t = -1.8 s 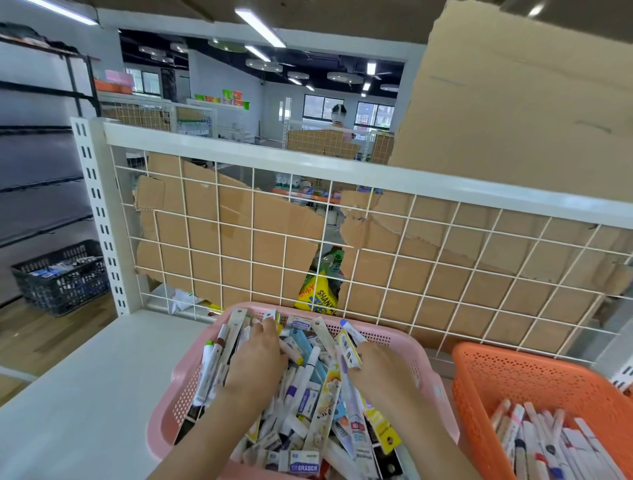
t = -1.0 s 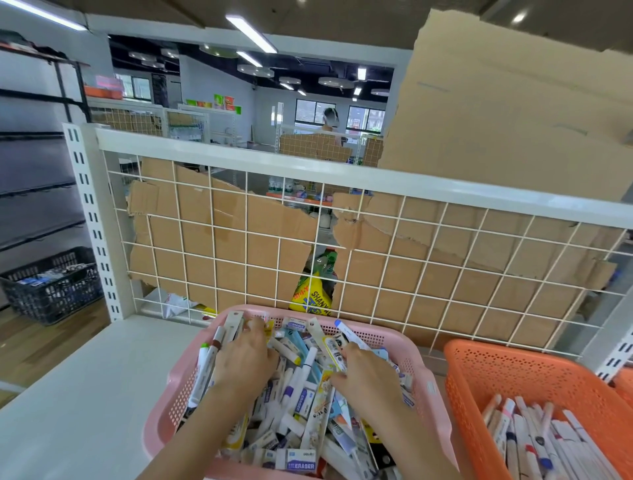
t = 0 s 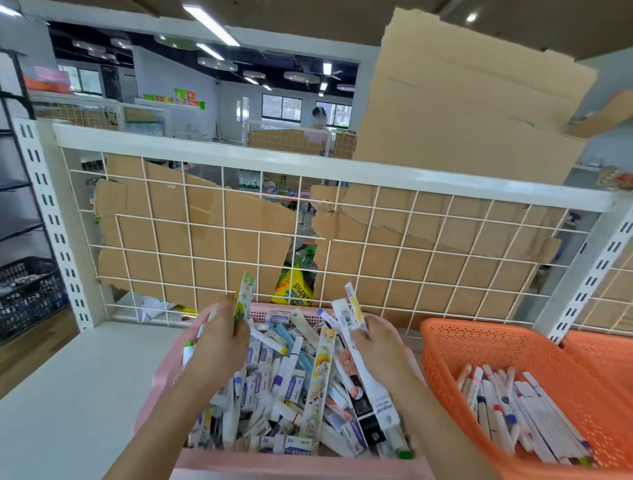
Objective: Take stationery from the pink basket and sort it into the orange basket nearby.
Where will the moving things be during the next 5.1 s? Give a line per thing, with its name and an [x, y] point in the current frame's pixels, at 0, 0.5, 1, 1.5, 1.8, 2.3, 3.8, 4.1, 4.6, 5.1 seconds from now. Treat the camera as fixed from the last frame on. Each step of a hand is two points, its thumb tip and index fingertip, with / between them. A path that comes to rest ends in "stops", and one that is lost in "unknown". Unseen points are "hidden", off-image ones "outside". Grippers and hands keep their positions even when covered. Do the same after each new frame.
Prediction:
green and white refill pack: [242, 302] [308, 303] [419, 339] [607, 409] outside outside outside outside outside hidden
white and yellow refill packs: [366, 361] [482, 362] outside outside outside outside outside outside outside hidden
left hand: [240, 318]/[242, 319] [302, 321]/[306, 294] [422, 360]/[424, 352] [632, 446]/[608, 405] outside outside outside outside outside/[593, 467] outside
right hand: [356, 329]/[359, 342] [464, 346]/[471, 346] outside outside outside outside outside outside outside outside/[615, 408]

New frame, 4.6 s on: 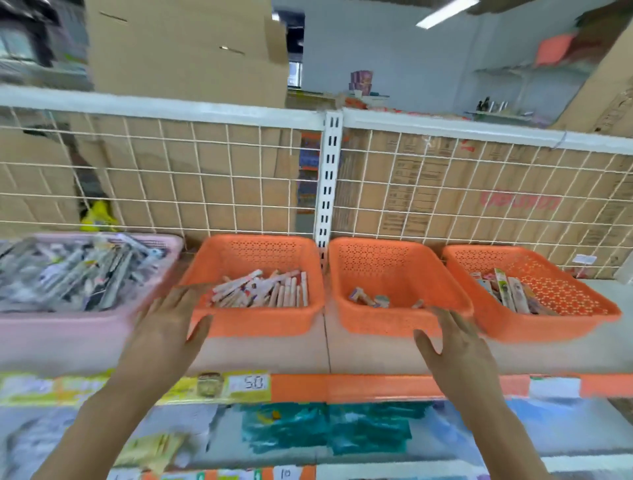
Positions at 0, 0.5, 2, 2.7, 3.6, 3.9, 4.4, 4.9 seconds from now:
bunch of purple and white erasers: hidden hidden hidden [26, 277] [26, 285] [32, 279] [106, 246] [226, 261]
left hand: [209, 317]/[207, 296] outside outside outside outside outside outside [76, 248]/[74, 253]
right hand: [417, 333]/[427, 307] [258, 292]/[262, 265] [32, 249]/[39, 231] outside/[21, 252] outside/[15, 272] [5, 286]/[17, 265] [88, 256]/[89, 234] [207, 266]/[214, 244]

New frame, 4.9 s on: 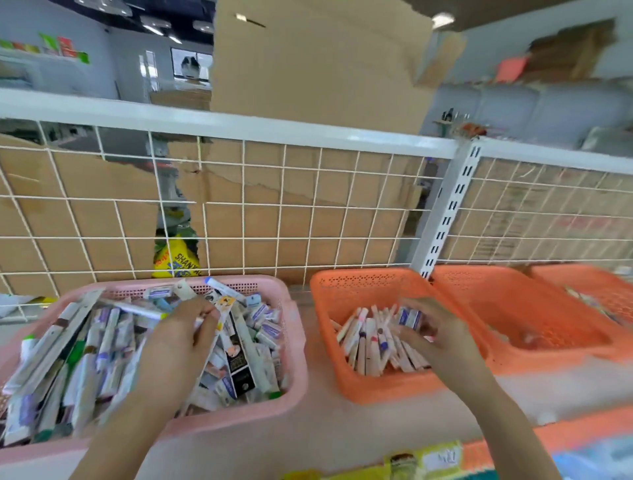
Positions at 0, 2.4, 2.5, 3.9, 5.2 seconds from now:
black refill pack: [235, 358] [235, 358] [235, 358] [240, 339] [291, 314]
yellow and blue refill packs: [218, 322] [218, 322] [218, 322] [218, 322] [237, 344]
left hand: [212, 314]/[216, 323] [195, 383]/[189, 351] [167, 384]/[164, 351] [140, 329]/[139, 316] [243, 322]/[217, 310]

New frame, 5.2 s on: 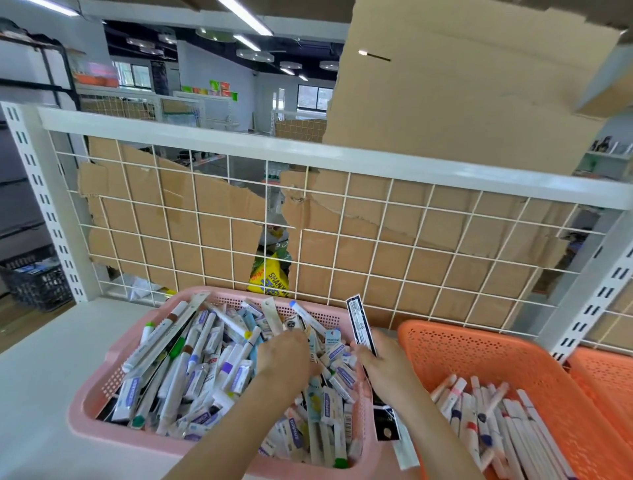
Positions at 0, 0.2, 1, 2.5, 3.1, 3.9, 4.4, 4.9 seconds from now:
black refill pack: [371, 366] [378, 368] [451, 358] hidden outside outside stops
yellow and blue refill packs: [309, 381] [302, 371] [251, 320] outside outside outside outside hidden
left hand: [318, 357]/[295, 338] [303, 344]/[296, 327] [259, 283]/[254, 302] outside outside outside outside outside/[524, 463]
right hand: [355, 341]/[351, 347] [361, 342]/[358, 345] [439, 335]/[435, 338] unknown

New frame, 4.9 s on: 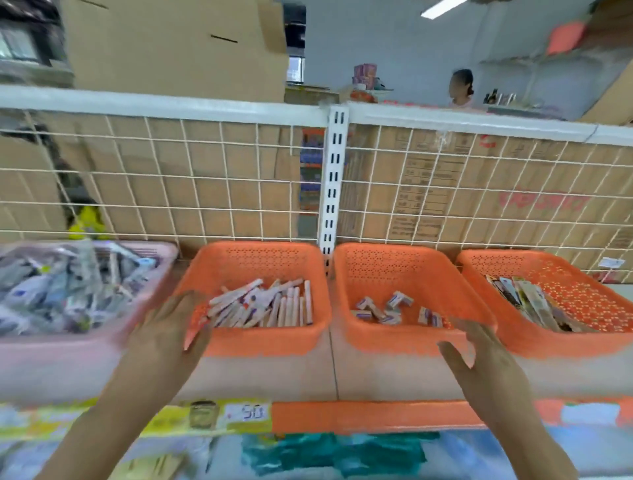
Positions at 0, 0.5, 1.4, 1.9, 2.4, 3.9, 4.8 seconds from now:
white marker with blue tip: hidden hidden hidden hidden [10, 256] outside [56, 225]
pair of white markers: hidden hidden hidden hidden [35, 293] [43, 256] [253, 286]
left hand: [210, 324]/[207, 300] outside outside [7, 271]/[4, 272] outside/[4, 252] outside [60, 227]/[69, 236]
right hand: [439, 345]/[447, 321] [238, 309]/[237, 277] [96, 267]/[93, 240] [43, 260]/[52, 235] [20, 279]/[44, 274] [42, 215]/[38, 235] [258, 242]/[255, 256]

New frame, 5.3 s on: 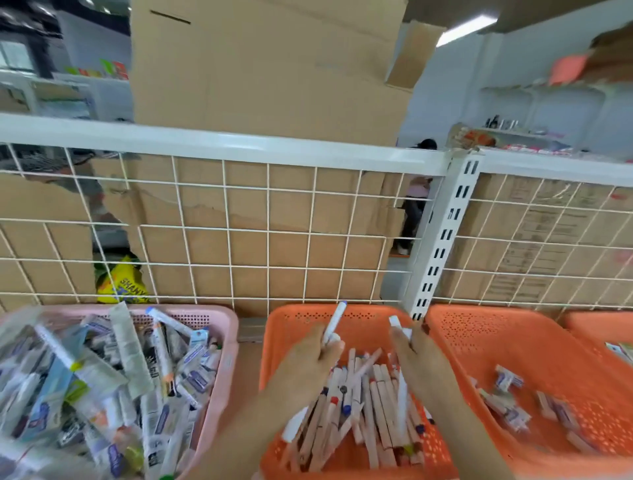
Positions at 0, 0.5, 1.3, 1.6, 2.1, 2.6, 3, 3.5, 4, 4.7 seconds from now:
small purple and white erasers: hidden hidden [183, 388] [186, 379] [184, 377] [212, 376] [209, 386] [237, 388] [361, 452] outside
white eraser with purple label: hidden hidden [115, 461] [115, 461] [115, 461] [124, 458] [124, 448] [104, 433] [145, 379] [345, 450]
left hand: [340, 336]/[342, 341] [313, 364]/[319, 328] [110, 379]/[133, 351] [109, 383]/[153, 355] [109, 391]/[154, 364] [135, 472]/[191, 416] outside/[135, 454] [113, 438]/[136, 415] [152, 381]/[155, 367] [350, 465]/[343, 440]

